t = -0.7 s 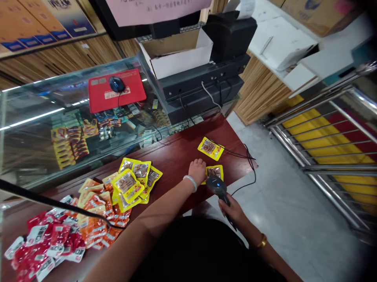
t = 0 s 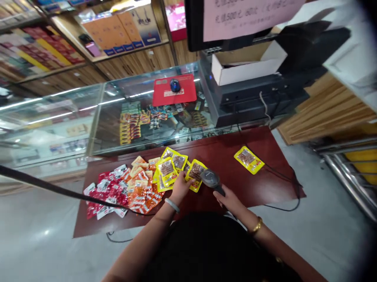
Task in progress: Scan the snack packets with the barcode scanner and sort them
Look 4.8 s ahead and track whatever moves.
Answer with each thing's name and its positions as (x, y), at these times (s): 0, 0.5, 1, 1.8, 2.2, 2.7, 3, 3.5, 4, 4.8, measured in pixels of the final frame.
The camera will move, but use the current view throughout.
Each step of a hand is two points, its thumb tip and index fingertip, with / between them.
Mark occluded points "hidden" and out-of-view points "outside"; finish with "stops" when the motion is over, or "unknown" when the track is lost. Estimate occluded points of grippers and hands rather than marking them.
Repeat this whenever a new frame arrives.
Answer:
handheld barcode scanner: (211, 180) (198, 181) (233, 179) (233, 185) (200, 184) (191, 188) (191, 189) (193, 189) (194, 187) (230, 169)
yellow snack packet: (196, 174) (162, 175) (165, 173) (165, 173) (165, 173) hidden hidden hidden hidden hidden
yellow snack packet: (249, 160) (249, 160) (249, 160) (218, 163) (194, 163) (163, 173) (156, 179) (152, 181) (147, 184) (147, 184)
yellow snack packet: hidden hidden hidden hidden hidden hidden hidden hidden (164, 174) (216, 159)
left hand: (193, 179)/(187, 176) (165, 179)/(153, 178) (224, 163)/(225, 154) (218, 160)/(216, 161) (195, 162)/(193, 162) (161, 173)/(161, 174) (154, 177)/(147, 174) (168, 176)/(159, 168) (168, 172)/(163, 165) (212, 156)/(210, 152)
right hand: (214, 192)/(213, 186) (201, 192)/(201, 187) (234, 190)/(231, 185) (235, 196)/(232, 190) (204, 196)/(203, 189) (193, 201)/(194, 193) (193, 201)/(195, 195) (195, 201)/(196, 195) (195, 200)/(196, 192) (230, 178)/(229, 178)

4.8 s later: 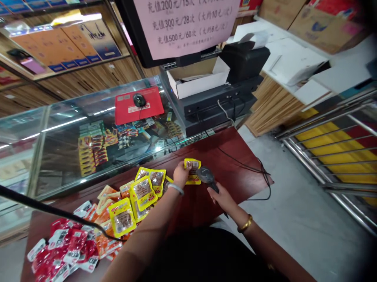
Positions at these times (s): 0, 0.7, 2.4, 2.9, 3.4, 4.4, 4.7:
handheld barcode scanner: (207, 178) (194, 184) (207, 188) (203, 189) (210, 185) (201, 186) (208, 185)
yellow snack packet: (192, 171) (202, 161) stops
yellow snack packet: (156, 179) (151, 179) (219, 177) stops
yellow snack packet: hidden (167, 188) (175, 189) (188, 182) (207, 168) stops
yellow snack packet: hidden hidden hidden (160, 180) (160, 180) (186, 181) (186, 181)
left hand: (190, 167)/(188, 163) (160, 182)/(148, 176) (175, 191)/(168, 181) (187, 183)/(182, 178) (203, 172)/(199, 165) (183, 181)/(179, 180) unknown
right hand: (208, 188)/(208, 187) (196, 195)/(199, 196) (208, 199)/(208, 195) (205, 202)/(204, 195) (211, 197)/(211, 195) (202, 199)/(202, 193) (209, 198)/(209, 194)

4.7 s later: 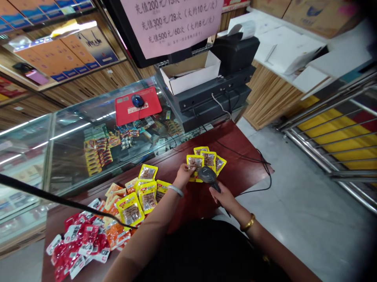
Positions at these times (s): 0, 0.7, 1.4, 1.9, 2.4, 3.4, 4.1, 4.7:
handheld barcode scanner: (208, 176) (193, 184) (190, 188) (196, 185) (196, 185) (205, 179) (191, 184) (204, 181)
yellow snack packet: (148, 197) (146, 189) hidden hidden (175, 175) (206, 161) stops
yellow snack packet: (148, 172) (148, 172) (148, 172) (148, 172) (148, 172) (148, 172) (151, 167) (188, 176)
right hand: (209, 188)/(210, 185) (196, 195)/(196, 190) (192, 200)/(193, 194) (198, 196)/(198, 191) (199, 198)/(199, 190) (206, 190)/(207, 186) (193, 195)/(195, 191) (204, 192)/(205, 189)

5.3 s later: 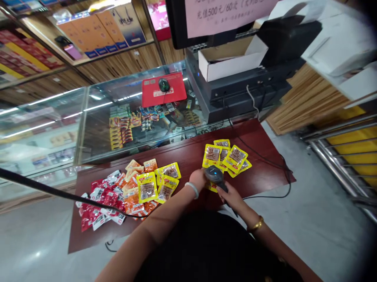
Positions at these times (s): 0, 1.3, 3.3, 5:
handheld barcode scanner: (216, 176) (218, 176) (224, 178) (230, 173)
yellow snack packet: (171, 172) hidden (213, 183) hidden
yellow snack packet: (167, 188) (167, 188) (217, 159) hidden
right hand: (217, 187)/(216, 183) (220, 187)/(219, 182) (225, 190)/(223, 186) (230, 184)/(229, 181)

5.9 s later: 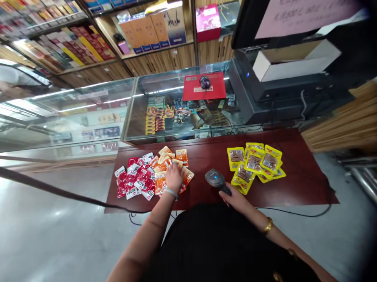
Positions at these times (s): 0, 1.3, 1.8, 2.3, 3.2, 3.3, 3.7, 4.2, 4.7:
handheld barcode scanner: (216, 180) (220, 162) (229, 152) (225, 157) (231, 159) (230, 160) (224, 168) (220, 171) (224, 171)
orange snack packet: (175, 165) (202, 155) (220, 149) (223, 146) stops
orange snack packet: hidden hidden hidden hidden hidden hidden hidden (195, 170) (217, 162)
left hand: (184, 171)/(181, 165) (201, 159)/(198, 156) (218, 157)/(215, 153) (188, 157)/(178, 155) (219, 162)/(214, 159) unknown
right hand: (219, 192)/(219, 186) (222, 172)/(224, 173) (230, 161)/(232, 165) (228, 166)/(229, 171) (231, 169)/(232, 172) (231, 170)/(232, 173) (226, 176)/(228, 180) (223, 181)/(224, 182) (227, 184)/(226, 182)

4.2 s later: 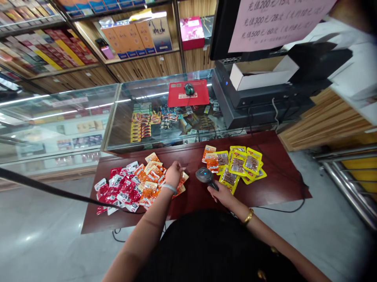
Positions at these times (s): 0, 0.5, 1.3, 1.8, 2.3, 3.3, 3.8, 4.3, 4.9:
handheld barcode scanner: (206, 177) (209, 177) (205, 183) (208, 181) (212, 180) (194, 185) (207, 175) (193, 183) (183, 185)
orange snack packet: (182, 177) (203, 167) (206, 165) (206, 165) (206, 165) (206, 165) (206, 165) hidden hidden
orange snack packet: hidden hidden (180, 187) (197, 174) (217, 173) stops
orange snack packet: hidden hidden hidden hidden hidden (182, 183) (199, 170) (209, 165) (209, 165)
left hand: (184, 168)/(181, 168) (204, 160)/(199, 160) (178, 189)/(175, 183) (198, 180)/(195, 175) (201, 178)/(202, 171) (184, 190)/(179, 185) (201, 176)/(200, 171) (170, 186)/(167, 180) (156, 180)/(149, 171)
right hand: (208, 188)/(210, 188) (212, 190)/(212, 187) (207, 194)/(208, 193) (210, 192)/(210, 189) (213, 191)/(214, 191) (197, 195)/(197, 191) (208, 186)/(209, 185) (196, 193)/(196, 190) (186, 196)/(187, 191)

